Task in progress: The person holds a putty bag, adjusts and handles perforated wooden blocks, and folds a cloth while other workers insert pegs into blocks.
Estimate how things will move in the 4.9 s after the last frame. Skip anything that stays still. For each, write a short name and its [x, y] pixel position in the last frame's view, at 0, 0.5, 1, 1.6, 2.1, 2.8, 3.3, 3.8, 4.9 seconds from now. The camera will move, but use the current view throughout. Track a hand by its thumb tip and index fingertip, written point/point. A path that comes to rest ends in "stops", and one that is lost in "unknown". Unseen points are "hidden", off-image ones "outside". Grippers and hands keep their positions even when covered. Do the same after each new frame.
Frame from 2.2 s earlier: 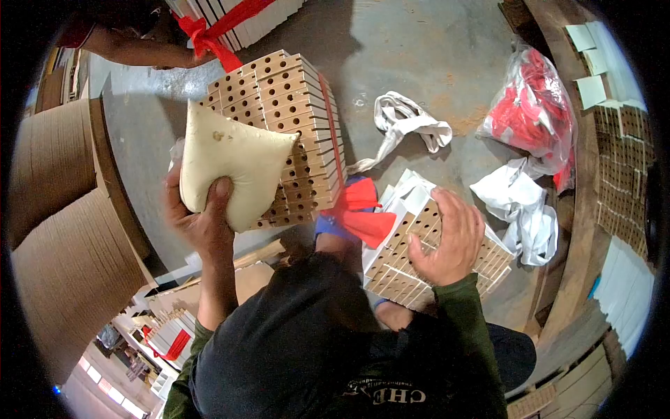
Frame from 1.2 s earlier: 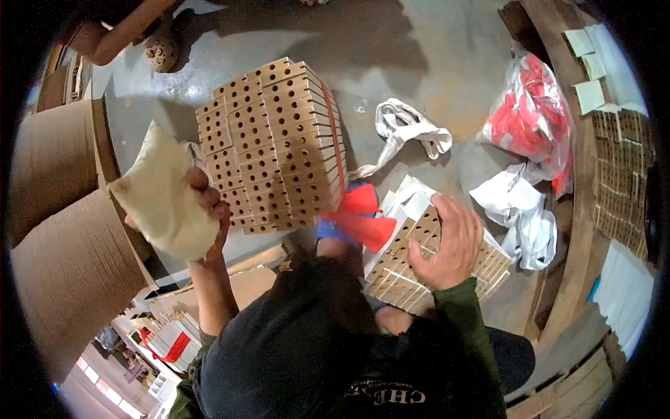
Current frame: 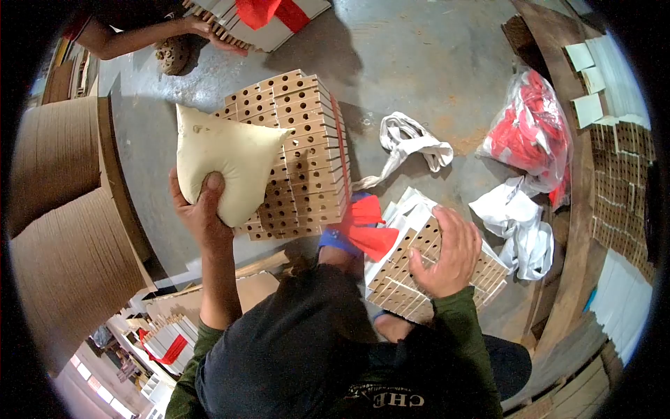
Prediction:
cream-colored putty bag: [226, 161] [244, 147] [230, 157] [231, 149] [239, 141] [243, 129] [224, 138] [228, 126] [244, 115]
left hand: [216, 176]/[193, 158] [237, 160]/[209, 139] [218, 172]/[195, 156] [221, 158]/[196, 142] [223, 154]/[198, 137] [233, 138]/[206, 122] [214, 148]/[190, 133] [217, 138]/[193, 123] [237, 125]/[207, 109]

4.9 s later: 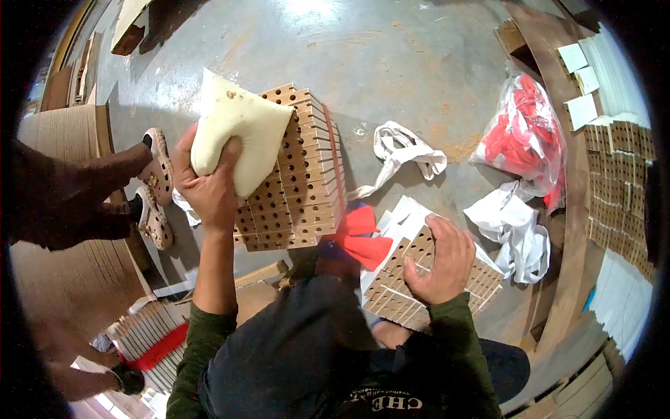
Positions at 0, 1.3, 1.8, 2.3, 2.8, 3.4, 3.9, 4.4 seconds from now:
cream-colored putty bag: [239, 130] [223, 127] [218, 119] [204, 123] [185, 136] [237, 264] [246, 262] [246, 260]
left hand: [232, 141]/[203, 124] [214, 136]/[190, 123] [211, 124]/[187, 112] [189, 129]/[173, 120] [167, 163]/[159, 144] [204, 283]/[218, 237] [233, 278]/[211, 236] [234, 275]/[210, 242]

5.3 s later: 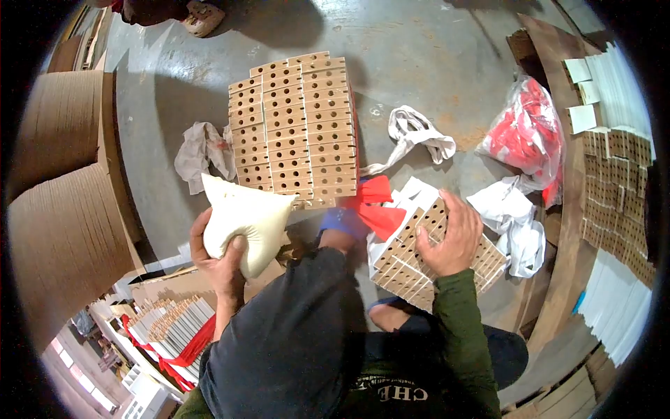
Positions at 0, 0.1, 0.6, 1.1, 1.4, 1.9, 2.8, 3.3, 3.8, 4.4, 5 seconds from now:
cream-colored putty bag: [246, 220] [240, 222] [241, 214] [246, 207] [237, 204] [235, 192] [239, 179] [236, 169] [234, 156] [236, 146] [237, 138]
left hand: [239, 238]/[210, 212] [234, 239]/[204, 213] [235, 230]/[206, 207] [238, 223]/[209, 201] [227, 222]/[199, 200] [229, 209]/[199, 187] [231, 195]/[202, 172] [226, 182]/[197, 164] [227, 170]/[198, 152] [229, 156]/[203, 138] [227, 148]/[204, 131]

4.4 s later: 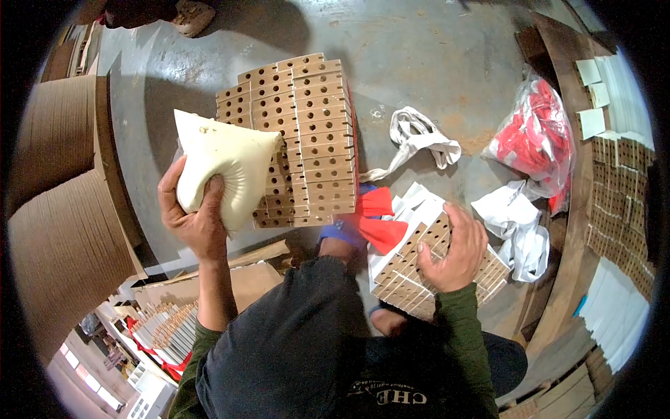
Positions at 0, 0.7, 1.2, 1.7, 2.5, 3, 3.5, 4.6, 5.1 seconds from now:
cream-colored putty bag: [223, 166] [224, 157] [222, 151] [219, 139] [218, 129] [214, 116] [217, 105] [207, 101] [202, 114]
left hand: [217, 177]/[188, 160] [214, 168]/[189, 151] [211, 162]/[183, 146] [206, 148]/[179, 134] [206, 138]/[179, 122] [201, 123]/[174, 110] [205, 109]/[183, 96] [189, 99]/[172, 93] [177, 116]/[166, 108]

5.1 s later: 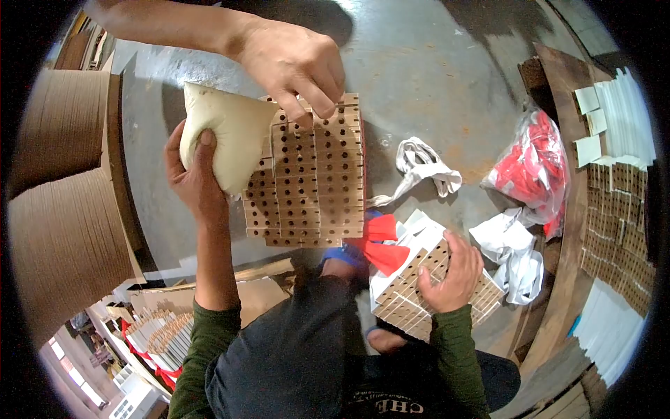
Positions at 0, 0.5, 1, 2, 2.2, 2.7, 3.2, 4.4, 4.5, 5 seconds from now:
cream-colored putty bag: [226, 133] [223, 130] [231, 140] [225, 159] [231, 164] [224, 172] [225, 173] [231, 192] [225, 194] [231, 201]
left hand: [203, 132]/[191, 122] [203, 134]/[187, 125] [217, 142]/[198, 129] [208, 166]/[187, 152] [215, 169]/[193, 154] [206, 180]/[185, 166] [208, 181]/[187, 167] [221, 201]/[197, 186] [211, 205]/[189, 190] [219, 212]/[197, 197]

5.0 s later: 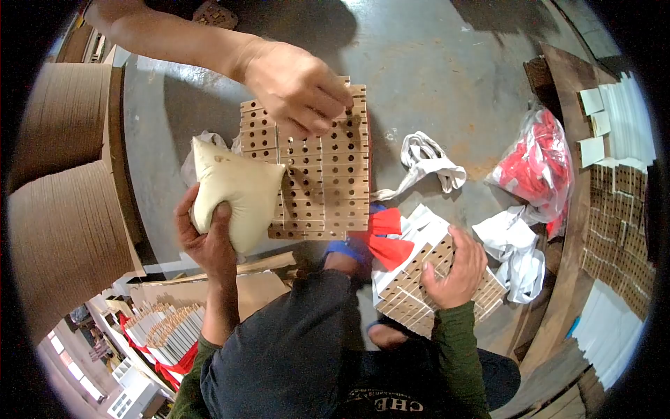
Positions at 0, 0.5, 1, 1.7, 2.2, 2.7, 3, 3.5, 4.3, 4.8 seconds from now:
cream-colored putty bag: [234, 192] [238, 207] [237, 213] [238, 231] [236, 232] [243, 234] [241, 248] [235, 249] [227, 260] [222, 254]
left hand: [222, 203]/[199, 187] [221, 216]/[198, 201] [222, 227]/[197, 210] [218, 243]/[196, 224] [217, 244]/[194, 226] [228, 246]/[206, 228] [224, 262]/[202, 242] [218, 265]/[196, 245] [210, 277]/[190, 260] [204, 271]/[184, 257]

